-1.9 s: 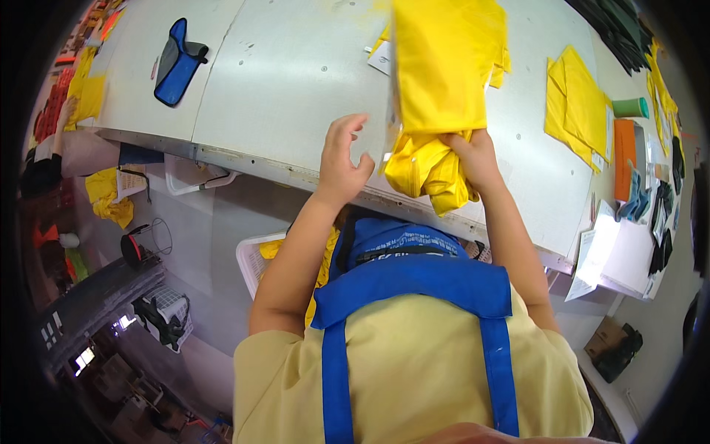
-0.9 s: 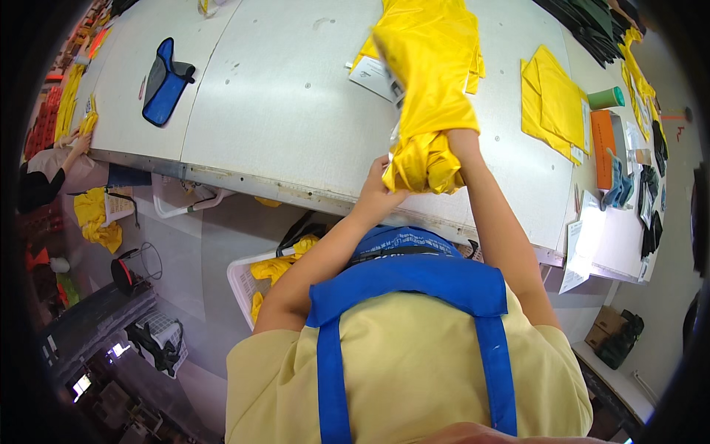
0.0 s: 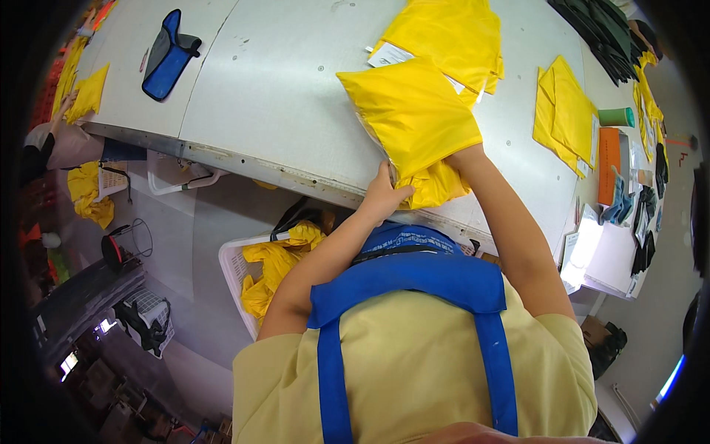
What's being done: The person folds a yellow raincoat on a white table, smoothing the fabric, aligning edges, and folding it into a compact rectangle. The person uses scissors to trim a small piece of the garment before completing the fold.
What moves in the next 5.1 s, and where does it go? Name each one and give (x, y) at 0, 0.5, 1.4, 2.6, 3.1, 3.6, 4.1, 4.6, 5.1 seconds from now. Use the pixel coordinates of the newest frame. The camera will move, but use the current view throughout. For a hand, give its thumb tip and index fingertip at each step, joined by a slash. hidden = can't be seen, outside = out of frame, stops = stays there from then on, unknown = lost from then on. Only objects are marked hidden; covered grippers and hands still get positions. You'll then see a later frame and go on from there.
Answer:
folded yellow raincoat: (435, 185) (416, 202) (409, 194) (409, 175) (424, 180) (428, 181) (424, 190) (425, 170) (417, 175)
yellow pouch with printed label: (413, 114) (399, 124) (397, 122) (454, 213) (460, 211) (468, 211) (471, 221) (472, 199) (466, 202)
left hand: (408, 190)/(393, 161) (411, 197)/(400, 162) (391, 196)/(372, 167) (406, 174)/(391, 162) (408, 172)/(412, 168) (425, 177)/(434, 178) (438, 176)/(441, 174) (418, 153)/(413, 149) (418, 140)/(414, 138)
right hand: (423, 137)/(425, 106) (394, 143)/(405, 112) (412, 160)/(415, 130) (425, 149)/(426, 126) (447, 162)/(442, 134) (457, 166)/(452, 141) (463, 167)/(451, 148) (455, 144)/(449, 136) (434, 152)/(436, 144)

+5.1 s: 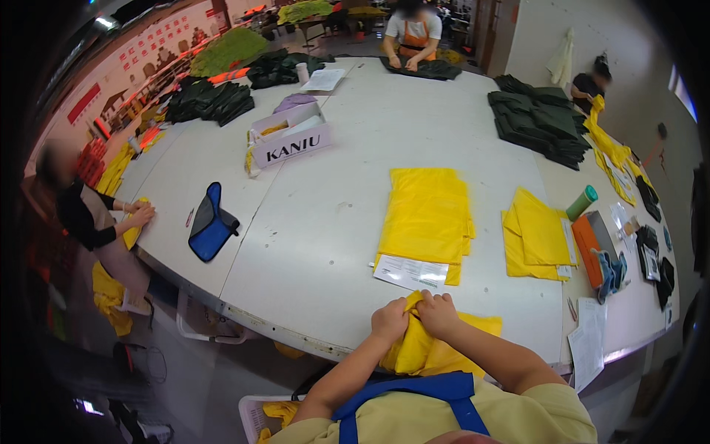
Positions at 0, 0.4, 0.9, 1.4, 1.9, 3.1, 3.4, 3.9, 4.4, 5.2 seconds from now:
folded yellow raincoat: (410, 335) (412, 334) (402, 329) (417, 311) (413, 311) hidden hidden hidden hidden hidden
yellow pouch with printed label: (455, 346) (451, 343) (450, 335) (459, 331) (457, 331) (450, 331) (446, 326) (448, 324) (434, 325) (436, 324)
left hand: (407, 309)/(404, 308) (407, 313)/(404, 311) (394, 346)/(398, 341) (403, 335)/(405, 331) (399, 345)/(396, 347) (414, 335)/(410, 332) (402, 344)/(392, 339) (406, 351)/(401, 339) (384, 340)/(380, 329) (386, 314)/(383, 313)
right hand: (422, 315)/(424, 308) (416, 308)/(427, 297) (419, 341)/(426, 316) (429, 335)/(432, 309) (421, 339)/(420, 320) (397, 363)/(397, 354) (406, 360)/(406, 351) (412, 350)/(413, 337) (401, 355)/(399, 345) (387, 332)/(396, 302)

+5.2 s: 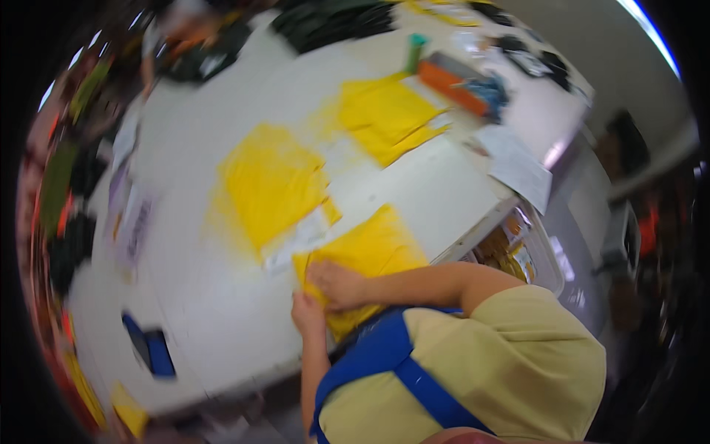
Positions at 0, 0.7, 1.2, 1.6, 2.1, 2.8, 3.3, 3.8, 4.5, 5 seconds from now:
yellow pouch with printed label: (361, 264) (382, 259) (378, 244) (381, 250) (382, 259) (378, 259) (370, 257) (378, 263) (379, 271) (518, 279)
left hand: (312, 293)/(309, 293) (352, 276)/(351, 274) (364, 258)/(363, 258) (363, 259)/(364, 260) (356, 269)/(353, 265) (354, 274)/(350, 276) (372, 305)/(366, 310) (376, 289)/(355, 274) (342, 285)/(327, 278) (507, 322)/(517, 292)
right hand: (327, 305)/(311, 275) (363, 292)/(346, 264) (454, 119)/(446, 121) (374, 283)/(356, 251) (376, 288)/(366, 273) (368, 294)/(368, 291) (358, 283)/(357, 278) (359, 240)/(355, 222) (384, 257)/(387, 229) (541, 295)/(548, 282)

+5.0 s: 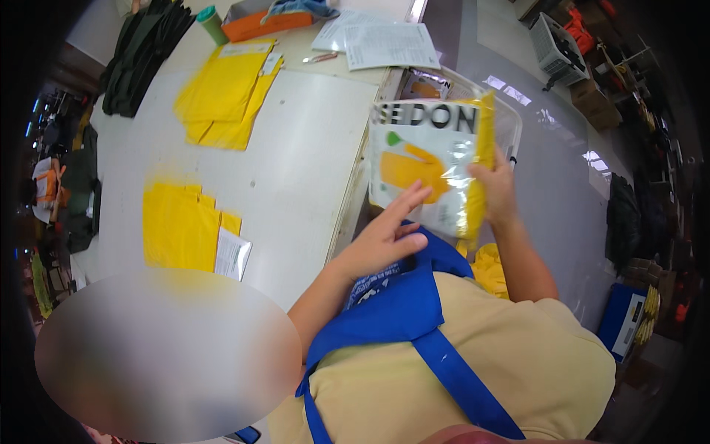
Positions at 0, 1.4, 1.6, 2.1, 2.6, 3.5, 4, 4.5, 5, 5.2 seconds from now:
yellow hooded raincoat with mesh lining: hidden (409, 339) (407, 340) (420, 367) outside (145, 351) (39, 282) (165, 284) (184, 286) (186, 296)
left hand: (427, 243)/(427, 191) (426, 300)/(421, 308) (411, 319)/(409, 324) (438, 318)/(434, 319) (439, 342)/(419, 352) (120, 363)/(97, 367) (63, 360)/(60, 351) (225, 326)/(227, 310) (280, 313)/(269, 310) (266, 323)/(265, 310)
right hand: (470, 168)/(472, 146) (414, 208)/(410, 205) (409, 213)/(404, 211) (391, 318)/(384, 305) outside unknown

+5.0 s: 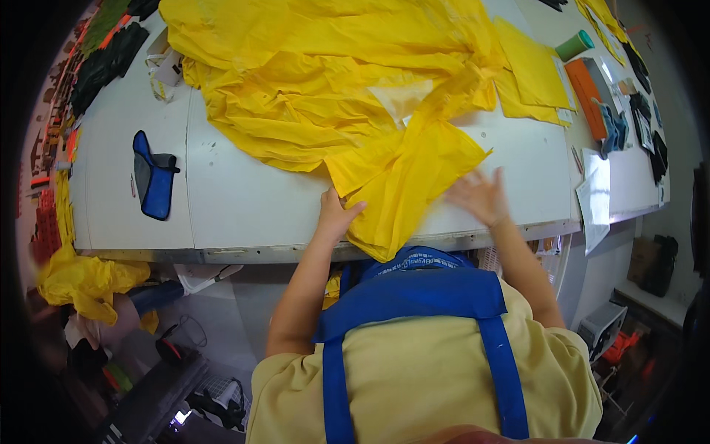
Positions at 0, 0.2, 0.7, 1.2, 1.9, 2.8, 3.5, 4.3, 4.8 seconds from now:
yellow hooded raincoat with mesh lining: (349, 78) (360, 90) (415, 128) (459, 177) (416, 94) (406, 133) (407, 142) (404, 144) (400, 137)
left hand: (359, 202)/(350, 186) (362, 200)/(361, 187) (367, 215)/(389, 178) (474, 221)/(467, 181) (434, 232)/(446, 209) (380, 249)/(386, 242) (358, 237)/(351, 237) (372, 244)/(355, 233) (406, 247)/(383, 219)
right hand: (492, 167)/(467, 160) (425, 196)/(409, 194) (495, 194)/(476, 183) (522, 234)/(476, 200) (454, 243)/(468, 216) (530, 183)/(524, 182) (480, 259)/(476, 258) (421, 192)/(410, 181) (392, 148)/(395, 142)

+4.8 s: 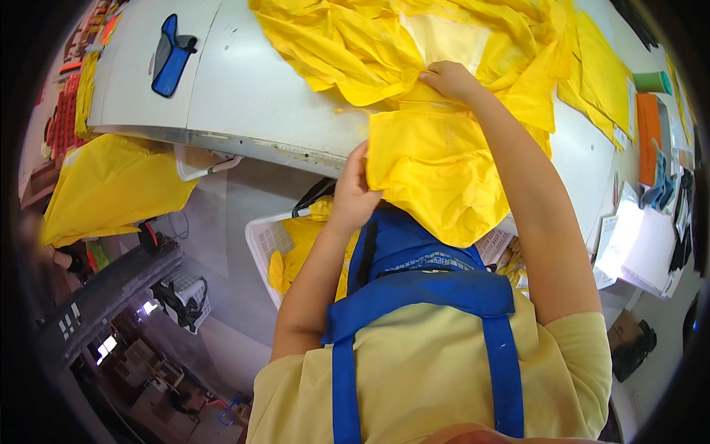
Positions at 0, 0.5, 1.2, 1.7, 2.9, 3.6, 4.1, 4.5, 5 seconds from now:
yellow hooded raincoat with mesh lining: (427, 55) (426, 55) outside outside outside outside (419, 8) (422, 22) (422, 22)
left hand: (394, 182)/(378, 140) (453, 153)/(464, 133) (426, 127)/(434, 97) (432, 155)/(446, 139) (436, 199)/(437, 187) (441, 182)/(440, 166) (440, 170)/(435, 161) (441, 152)/(437, 139) (434, 124)/(431, 117)
right hand: (421, 76)/(428, 74) (533, 175)/(547, 172) (430, 187)/(428, 152) (470, 216)/(482, 185) (453, 172)/(459, 161) (450, 169)/(448, 161) (454, 162)/(460, 160) (456, 152)/(453, 140) (461, 129)/(463, 116)

